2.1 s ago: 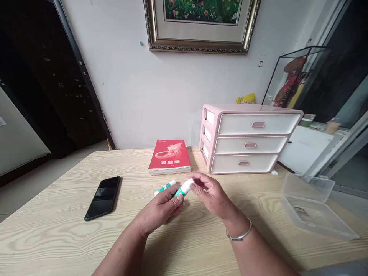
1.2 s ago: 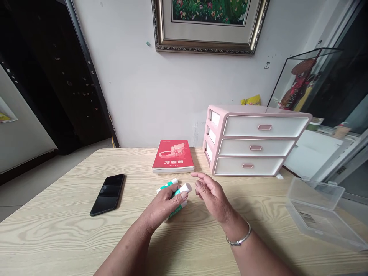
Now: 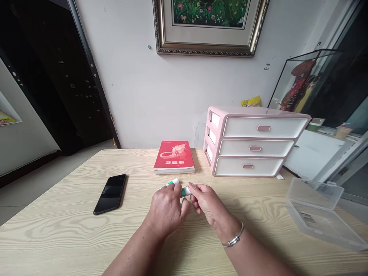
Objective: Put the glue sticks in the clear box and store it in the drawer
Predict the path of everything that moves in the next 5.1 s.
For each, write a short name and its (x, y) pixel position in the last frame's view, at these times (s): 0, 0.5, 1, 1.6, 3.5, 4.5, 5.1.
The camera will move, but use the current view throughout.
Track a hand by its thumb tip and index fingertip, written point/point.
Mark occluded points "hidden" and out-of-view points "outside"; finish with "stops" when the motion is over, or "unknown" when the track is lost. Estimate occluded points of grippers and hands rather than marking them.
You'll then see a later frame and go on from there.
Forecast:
green and white glue stick: (183, 192) (181, 191) hidden hidden (180, 206) (229, 199) (231, 201)
green and white glue stick: (178, 209) (178, 209) (178, 209) (178, 209) (180, 213) hidden (235, 214)
left hand: (183, 198)/(183, 187) (179, 187)/(180, 199) (185, 188)/(184, 202) (174, 180)/(168, 195) (184, 217)/(188, 207) (171, 187)/(168, 180) (170, 190)/(166, 180)
right hand: (188, 182)/(189, 194) (191, 183)/(185, 183) (186, 187)/(184, 194) (201, 180)/(195, 181) (188, 220)/(177, 195) (234, 207)/(232, 199) (241, 207)/(234, 203)

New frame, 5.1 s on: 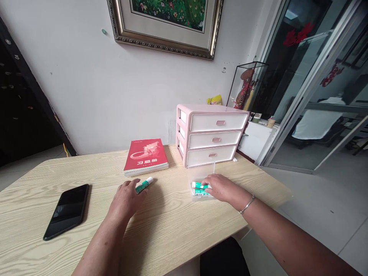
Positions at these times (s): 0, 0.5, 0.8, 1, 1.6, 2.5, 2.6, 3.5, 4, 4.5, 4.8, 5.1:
green and white glue stick: (143, 186) (144, 185) (145, 185) (154, 182) (199, 178) (200, 183) stops
clear plastic box with hinged lid: (204, 191) (204, 191) (204, 191) (204, 191) (204, 191) (206, 189) (206, 189) (205, 189) (207, 190) (212, 187) (209, 186) (208, 185)
left hand: (144, 189)/(139, 181) (144, 191)/(140, 184) (141, 190)/(141, 188) (154, 188)/(155, 185) (166, 191)/(165, 184) (165, 194)/(166, 196) (164, 195)/(165, 196) (166, 199)/(167, 199) (199, 205)/(199, 178) (206, 196)/(203, 180) (203, 199)/(202, 181) (201, 199)/(203, 182)
right hand: (208, 188)/(202, 186) (203, 193)/(199, 185) (203, 185)/(196, 185) (191, 183)/(183, 180) (202, 182)/(196, 176) (207, 165)/(204, 156) (204, 162)/(203, 150) (208, 203)/(201, 189) (214, 202)/(202, 191) (219, 198)/(207, 193) (219, 197)/(210, 190) (217, 196)/(209, 190)

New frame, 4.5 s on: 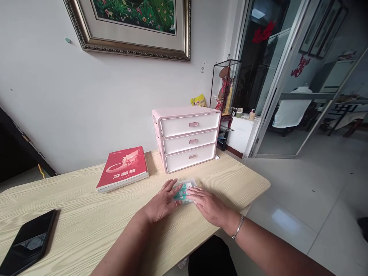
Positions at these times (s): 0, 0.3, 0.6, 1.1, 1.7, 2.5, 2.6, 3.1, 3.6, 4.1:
green and white glue stick: (183, 192) (183, 192) (183, 192) (181, 193) (165, 193) (165, 174) (172, 167) hidden hidden hidden
green and white glue stick: (185, 199) (185, 199) (185, 199) (183, 199) (167, 198) (167, 179) (174, 173) hidden hidden hidden
green and white glue stick: (183, 187) (183, 187) (183, 187) (179, 188) (163, 188) (163, 169) (170, 163) hidden hidden hidden
clear plastic box with hinged lid: (185, 192) (184, 191) (183, 190) (184, 192) (169, 192) (169, 172) (176, 165) (196, 159) (195, 166) (190, 159)
white drawer with pink handle: (193, 156) (193, 156) (193, 156) (193, 156) (191, 157) (203, 174) (204, 176) (206, 176) (206, 176) (199, 168)
left hand: (182, 202)/(182, 185) (180, 205)/(181, 186) (180, 205)/(182, 187) (179, 206)/(179, 184) (163, 203)/(163, 183) (169, 182)/(163, 163) (176, 175)/(170, 157) (194, 167)/(189, 155) (189, 173)/(193, 162) (165, 168)/(167, 171)
right hand: (196, 201)/(184, 198) (197, 200)/(187, 194) (195, 199)/(187, 195) (196, 169)/(196, 166) (192, 154)/(191, 157) (203, 171)/(201, 174) (203, 172)/(202, 176) (203, 173)/(202, 178) (203, 173)/(202, 178) (198, 163)/(197, 168)

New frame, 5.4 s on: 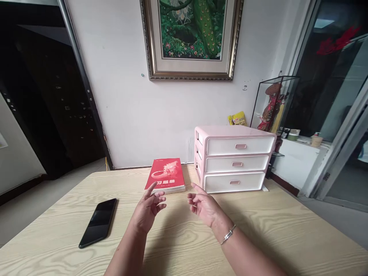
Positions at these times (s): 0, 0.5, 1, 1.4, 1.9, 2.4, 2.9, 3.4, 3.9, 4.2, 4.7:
left hand: (162, 197)/(158, 180) (138, 187)/(133, 150) (141, 179)/(138, 148) (144, 179)/(138, 147) stops
right hand: (193, 200)/(191, 182) (190, 176)/(187, 149) (189, 165)/(186, 148) (189, 165)/(186, 146) (189, 167)/(188, 147) (192, 166)/(190, 146) stops

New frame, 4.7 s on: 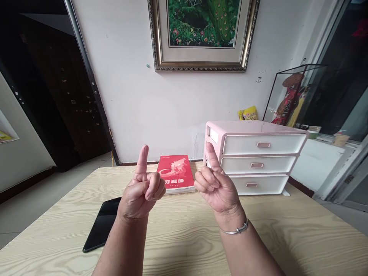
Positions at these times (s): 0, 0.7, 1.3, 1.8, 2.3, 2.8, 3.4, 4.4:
clear plastic box with hinged lid: hidden hidden hidden hidden hidden (252, 196) hidden (251, 186)
white drawer with pink handle: (251, 185) (251, 185) (251, 185) (254, 187) (256, 193) (275, 218) stops
left hand: (154, 181)/(146, 146) (153, 180)/(145, 147) (172, 199)/(177, 187) (178, 228)/(181, 228) (176, 223)/(178, 222) stops
right hand: (214, 170)/(207, 144) (211, 170)/(205, 146) (188, 202)/(182, 190) (248, 183)/(245, 188) (252, 187)/(250, 193) (271, 213)/(268, 221) unknown

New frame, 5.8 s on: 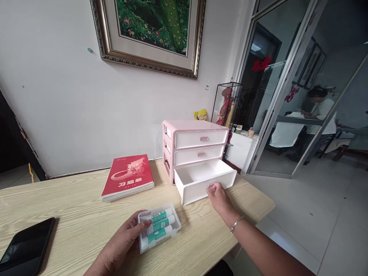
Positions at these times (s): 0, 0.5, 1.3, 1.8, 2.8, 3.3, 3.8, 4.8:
green and white glue stick: (160, 225) (158, 223) (185, 213) (192, 210) (193, 210) stops
green and white glue stick: (157, 235) (155, 234) (185, 222) (192, 217) (193, 216) (193, 216) (196, 218) (197, 218)
green and white glue stick: (159, 217) (158, 216) (184, 207) (190, 204) stops
clear plastic box with hinged lid: (159, 226) (158, 225) (185, 215) (191, 211) (193, 209) (192, 210) (195, 211) (196, 212)
white drawer with pink handle: (211, 186) (199, 171) stops
left hand: (152, 219)/(155, 214) (151, 217)/(154, 210) (178, 208)/(178, 208) (187, 226)/(187, 211) (187, 230)/(190, 221) (187, 228)/(187, 207) (191, 233)/(187, 206) (192, 230)/(190, 210)
right hand: (208, 188)/(211, 189) (196, 175)/(198, 175) (199, 225)/(192, 209) (206, 217)/(200, 214) (208, 219)/(202, 219) (208, 218)/(203, 218) (195, 224)/(195, 229) (203, 222)/(202, 227)

